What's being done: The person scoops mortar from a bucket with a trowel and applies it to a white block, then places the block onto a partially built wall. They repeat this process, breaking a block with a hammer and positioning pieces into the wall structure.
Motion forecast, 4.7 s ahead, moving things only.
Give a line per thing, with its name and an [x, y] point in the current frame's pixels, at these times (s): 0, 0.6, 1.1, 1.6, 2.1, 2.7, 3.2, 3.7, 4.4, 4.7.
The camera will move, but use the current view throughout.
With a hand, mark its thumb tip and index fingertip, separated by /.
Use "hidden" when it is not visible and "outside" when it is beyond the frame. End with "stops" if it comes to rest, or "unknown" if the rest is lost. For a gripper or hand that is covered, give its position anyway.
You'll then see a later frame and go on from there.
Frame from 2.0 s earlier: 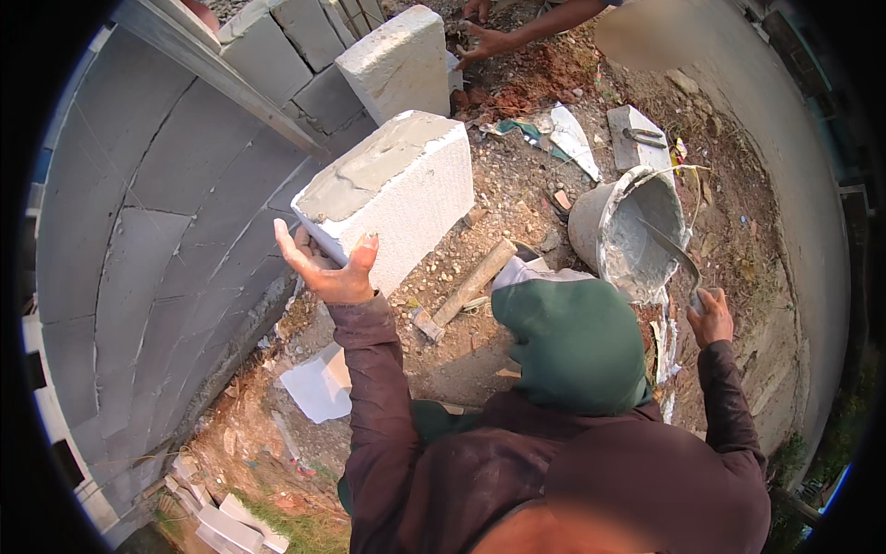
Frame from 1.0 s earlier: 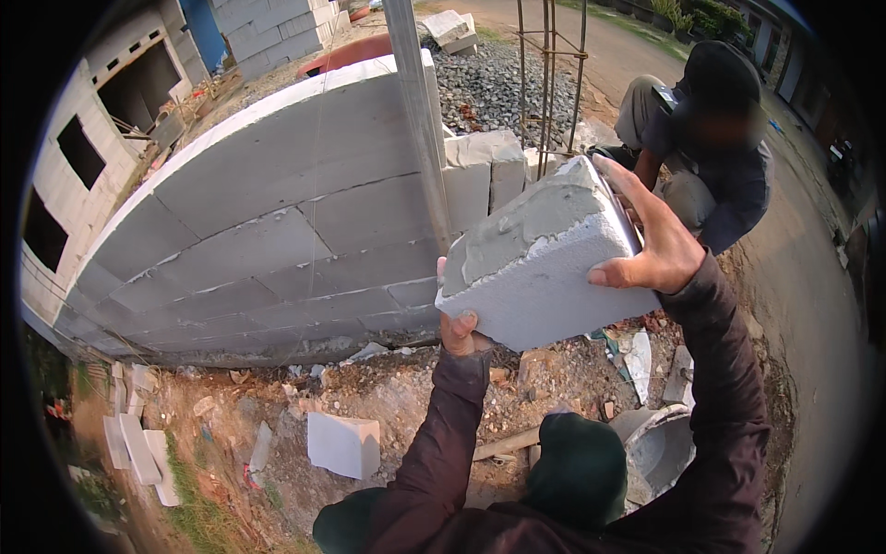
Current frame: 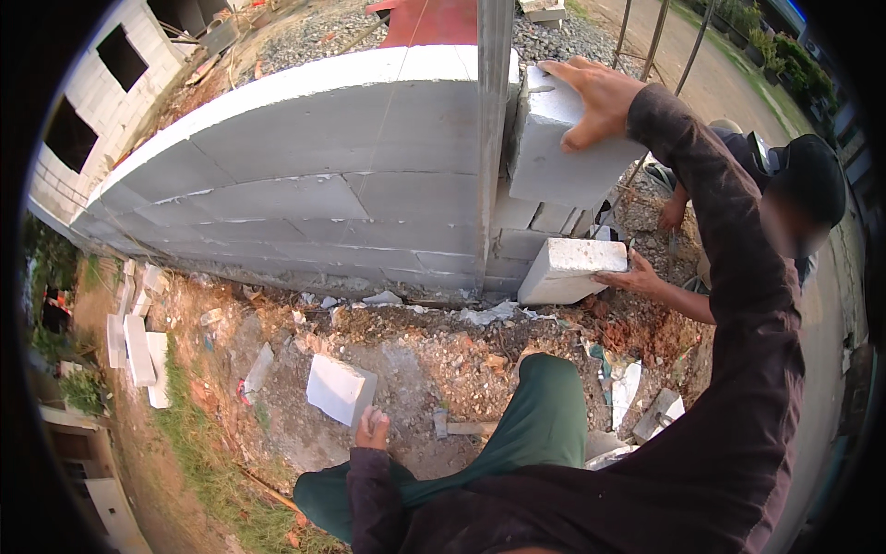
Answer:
white block with mortar: [568, 144] [604, 176] [600, 141] [567, 121] [597, 121] [582, 123] [580, 124] [575, 126] [571, 104] [571, 104]
left hand: [384, 418]/[369, 406] outside [756, 4]/outside outside [594, 109]/[578, 37] [568, 125]/[561, 56] [566, 119]/[559, 51] [565, 123]/[563, 55] [615, 205]/[610, 132] [342, 447]/[324, 411]
right hand: [574, 140]/[551, 62] [559, 161]/[539, 105] [571, 127]/[552, 69] [550, 117]/[534, 50] [593, 176]/[600, 162] [574, 179]/[575, 172] [571, 181]/[570, 176] [571, 176]/[570, 174] [655, 398]/[654, 394] outside

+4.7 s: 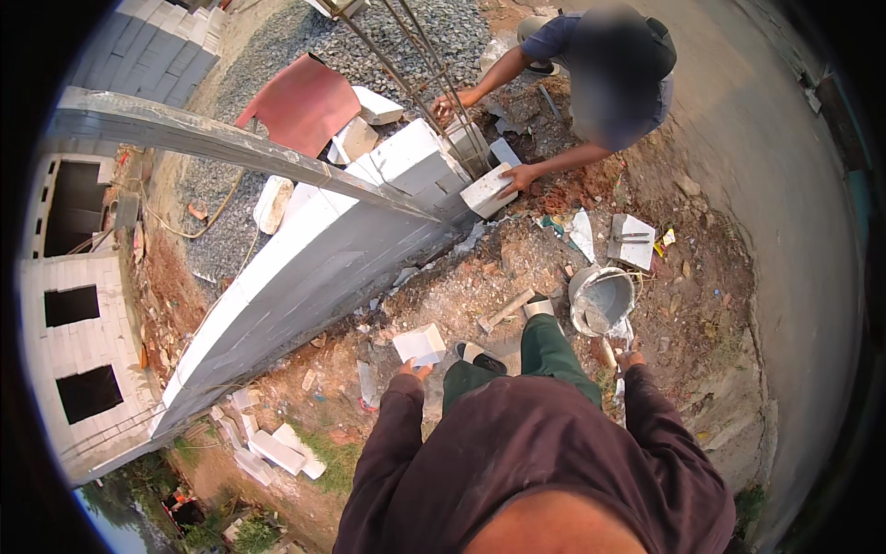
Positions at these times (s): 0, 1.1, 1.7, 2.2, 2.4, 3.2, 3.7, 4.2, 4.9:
wooden-handled hammer: [507, 310] [507, 310] [507, 310] [507, 310] [507, 310] [507, 310] [506, 307] [478, 194] [467, 178]
left hand: [436, 364]/[419, 356] [397, 425]/[396, 427] [395, 426]/[395, 425] [514, 488]/[517, 496] [525, 465]/[522, 474] [462, 424]/[453, 429] [421, 281]/[401, 259] [412, 186]/[378, 141] [405, 186]/[382, 145]
right hand: [622, 357]/[626, 358] [589, 361]/[596, 356] [493, 254]/[497, 213] [437, 164]/[399, 126] [438, 165]/[402, 130] [519, 303]/[515, 299] [529, 312]/[527, 299] [517, 198]/[511, 180] [503, 168]/[491, 157]

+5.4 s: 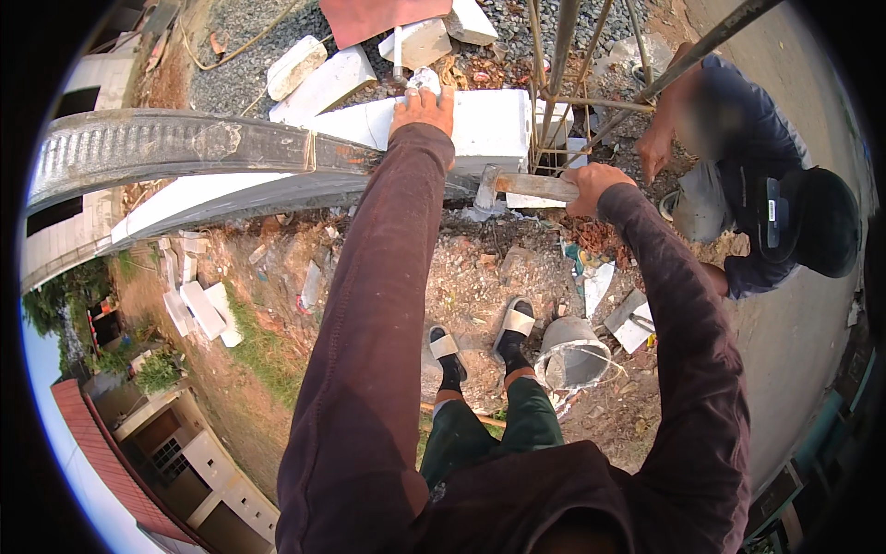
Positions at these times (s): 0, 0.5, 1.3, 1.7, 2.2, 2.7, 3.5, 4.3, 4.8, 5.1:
wooden-handled hammer: [529, 186] [524, 205] [507, 153] [507, 169] [537, 240] [519, 202] [556, 433] [527, 440] [534, 455] [529, 461]
left hand: [441, 159]/[442, 87] [440, 157]/[442, 84] [443, 163]/[442, 87] [440, 165]/[433, 84] [479, 200]/[441, 149] [489, 192]/[454, 141] [290, 392]/[289, 387] [289, 386]/[289, 383] [309, 394]/[307, 388] [308, 409]/[305, 402]
right hand: [575, 217]/[568, 188] [566, 240]/[568, 210] [524, 200]/[535, 194] [519, 215]/[531, 211] [547, 290]/[552, 277] [507, 258]/[532, 241] [538, 449]/[549, 455] [504, 455]/[517, 458] [519, 465]/[524, 468] [510, 472]/[517, 475]

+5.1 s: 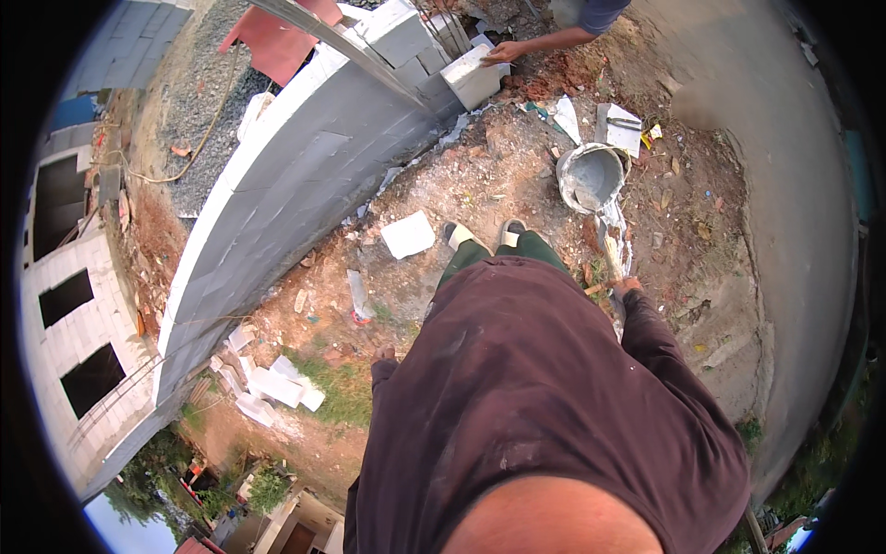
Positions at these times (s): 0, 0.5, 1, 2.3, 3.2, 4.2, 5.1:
wooden-handled hammer: [611, 255] [616, 255] [612, 259] [400, 148] [271, 121] stops
plumb bob with string: hidden hidden hidden hidden hidden [506, 159] [386, 206]
left hand: [392, 346]/[388, 346] [390, 305]/[384, 301] [400, 335]/[397, 334] [380, 291]/[384, 294] [370, 329]/[378, 333] [422, 236]/[406, 228] [397, 215]/[386, 193]
right hand: [605, 283]/[616, 288] [612, 286]/[620, 294] [612, 285]/[618, 292] [428, 162]/[442, 144] [303, 168]/[296, 164] [500, 150]/[517, 161] [394, 212]/[405, 210]

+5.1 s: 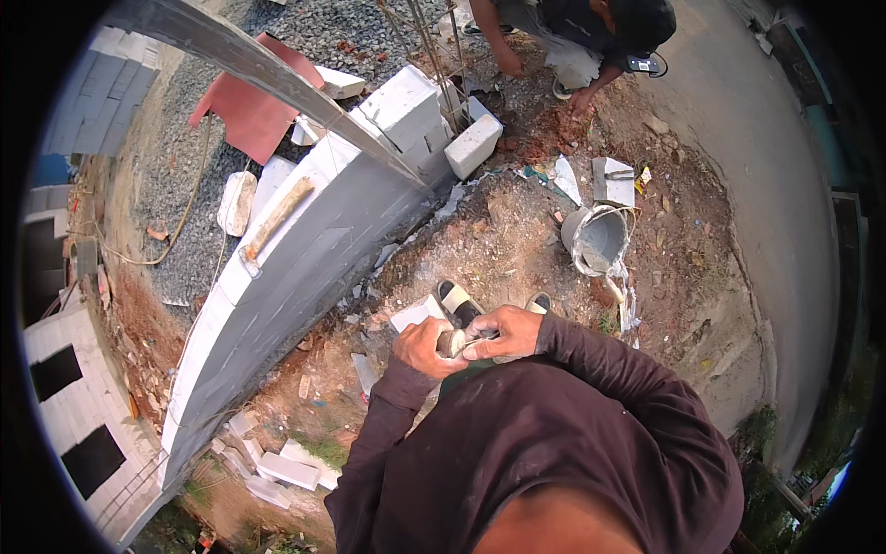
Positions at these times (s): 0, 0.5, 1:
plumb bob with string: [454, 342] [314, 326] [355, 293]
left hand: [466, 349]/[450, 326] [318, 320]/[321, 315] [349, 283]/[355, 281]
right hand: [474, 355]/[472, 341] [642, 260]/[632, 224] [573, 180]/[563, 167]

